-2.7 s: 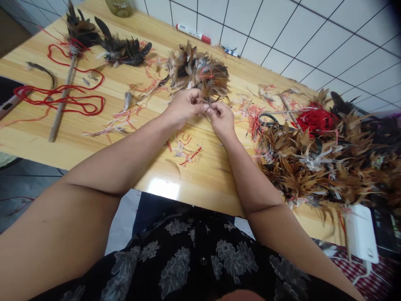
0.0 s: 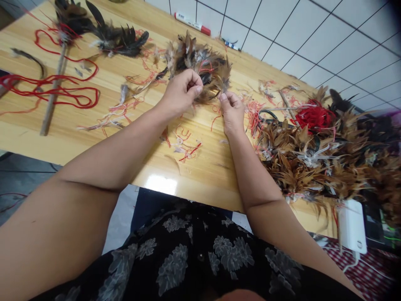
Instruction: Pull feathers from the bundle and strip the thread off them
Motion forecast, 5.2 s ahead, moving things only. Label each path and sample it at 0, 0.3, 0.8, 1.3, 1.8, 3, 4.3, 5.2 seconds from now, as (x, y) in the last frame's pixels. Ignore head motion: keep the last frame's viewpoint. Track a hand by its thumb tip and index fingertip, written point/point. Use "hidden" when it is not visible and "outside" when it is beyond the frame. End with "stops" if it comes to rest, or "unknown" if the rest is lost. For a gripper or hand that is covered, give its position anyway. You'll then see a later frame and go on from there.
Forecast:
small bunch of brown feathers: (225, 80) (215, 86) (212, 86) (224, 83) (225, 82) (213, 85) (220, 81) (216, 83)
single brown feather: hidden hidden hidden hidden hidden (203, 79) hidden (190, 75)
left hand: (204, 91)/(199, 90) (214, 95)/(203, 95) (215, 96)/(200, 95) unknown
right hand: (218, 90)/(213, 98) (208, 93)/(208, 101) (198, 94)/(203, 104) (213, 85)/(213, 99) (217, 85)/(214, 100) (204, 91)/(208, 105) (209, 90)/(209, 101) (206, 90)/(207, 102)

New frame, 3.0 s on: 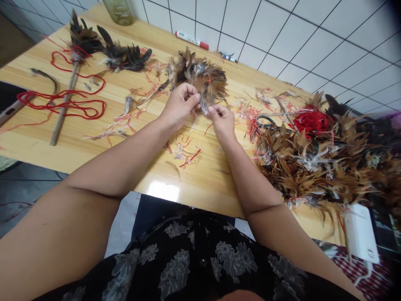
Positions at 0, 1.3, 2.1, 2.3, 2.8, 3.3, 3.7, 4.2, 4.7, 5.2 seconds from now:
small bunch of brown feathers: (211, 94) (217, 90) (214, 92) (213, 92) (210, 93) (208, 94) (219, 90) (215, 90) (210, 93) (207, 94)
single brown feather: (202, 89) hidden (189, 86) (188, 79) (195, 89) hidden hidden hidden hidden hidden
right hand: (203, 100)/(207, 112) (208, 99)/(208, 109) (204, 99)/(206, 109) (204, 99)/(206, 110) (202, 100)/(206, 112) (201, 101)/(206, 112) (213, 96)/(212, 107) (208, 98)/(211, 111) (200, 101)/(208, 114) (195, 102)/(207, 115)

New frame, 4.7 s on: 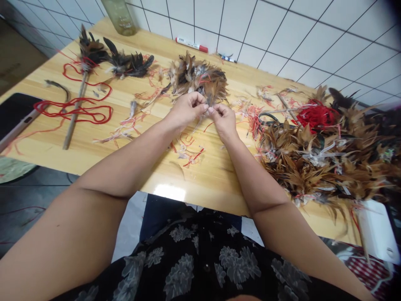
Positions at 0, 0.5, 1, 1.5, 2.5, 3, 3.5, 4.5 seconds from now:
small bunch of brown feathers: (211, 93) (208, 94) (211, 94) (219, 91) (225, 90) (222, 90) (214, 92) (211, 95)
left hand: (207, 111)/(202, 106) (212, 109)/(201, 108) (204, 103)/(199, 101) (189, 102)/(190, 102) (207, 136)/(194, 131) (192, 99)/(190, 102) (206, 101)/(194, 94) (205, 105)/(201, 97)
right hand: (201, 102)/(209, 114) (196, 103)/(208, 115) (200, 103)/(212, 116) (208, 98)/(215, 113) (215, 95)/(218, 111) (212, 96)/(218, 113) (202, 99)/(213, 116) (197, 105)/(207, 117)

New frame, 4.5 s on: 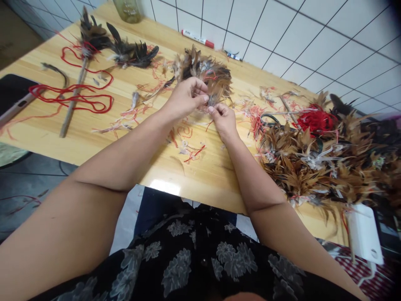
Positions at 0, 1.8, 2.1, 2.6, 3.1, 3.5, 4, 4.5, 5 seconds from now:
right hand: (201, 101)/(210, 115) (212, 104)/(214, 113) (213, 103)/(214, 113) (212, 100)/(215, 112) (210, 102)/(213, 114) (210, 103)/(214, 114) (210, 104)/(212, 114) (208, 104)/(212, 114) (203, 106)/(215, 117)

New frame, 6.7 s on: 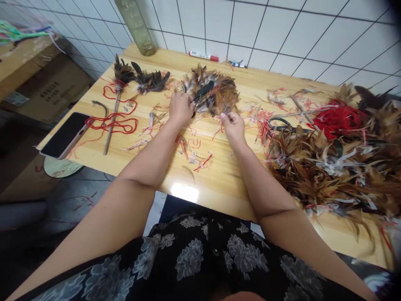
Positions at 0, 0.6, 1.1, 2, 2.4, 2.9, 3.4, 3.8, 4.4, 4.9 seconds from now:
long black feather: (205, 89) (178, 80) (183, 90) stops
left hand: (198, 107)/(191, 104) (181, 95)/(171, 98) (194, 105)/(194, 105) (194, 119)/(194, 118) (196, 122)/(196, 122) (212, 113)/(201, 111) (218, 121)/(207, 117) (217, 117)/(208, 113) (201, 126)/(199, 123) (211, 115)/(203, 114)
right hand: (215, 109)/(223, 123) (216, 108)/(221, 122) (216, 108)/(222, 122) (216, 107)/(223, 122) (216, 107)/(222, 121) (214, 107)/(223, 122) (207, 112)/(219, 124) (208, 112)/(221, 123) (218, 107)/(224, 120) (216, 107)/(224, 121)

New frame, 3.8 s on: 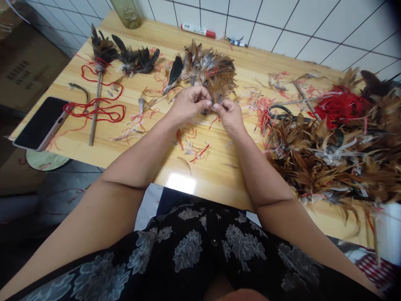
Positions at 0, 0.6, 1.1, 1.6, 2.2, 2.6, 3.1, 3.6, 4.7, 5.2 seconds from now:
small bunch of brown feathers: (219, 89) (227, 85) (225, 85) (220, 89) (219, 90) (232, 84) (230, 84) (225, 84) (219, 86) (225, 87)
left hand: (214, 104)/(204, 99) (197, 114)/(195, 111) (208, 102)/(199, 100) (214, 106)/(206, 104) (210, 108)/(207, 103) (212, 104)/(204, 104) (218, 98)/(213, 103) (215, 96)/(205, 99) (212, 104)/(206, 98) (211, 102)/(205, 100)
right hand: (204, 98)/(218, 111) (216, 92)/(222, 108) (214, 93)/(222, 108) (207, 99)/(219, 111) (202, 104)/(216, 113) (214, 90)/(216, 102) (209, 92)/(214, 104) (208, 94)/(214, 106) (205, 100)/(219, 113) (211, 99)/(222, 110)

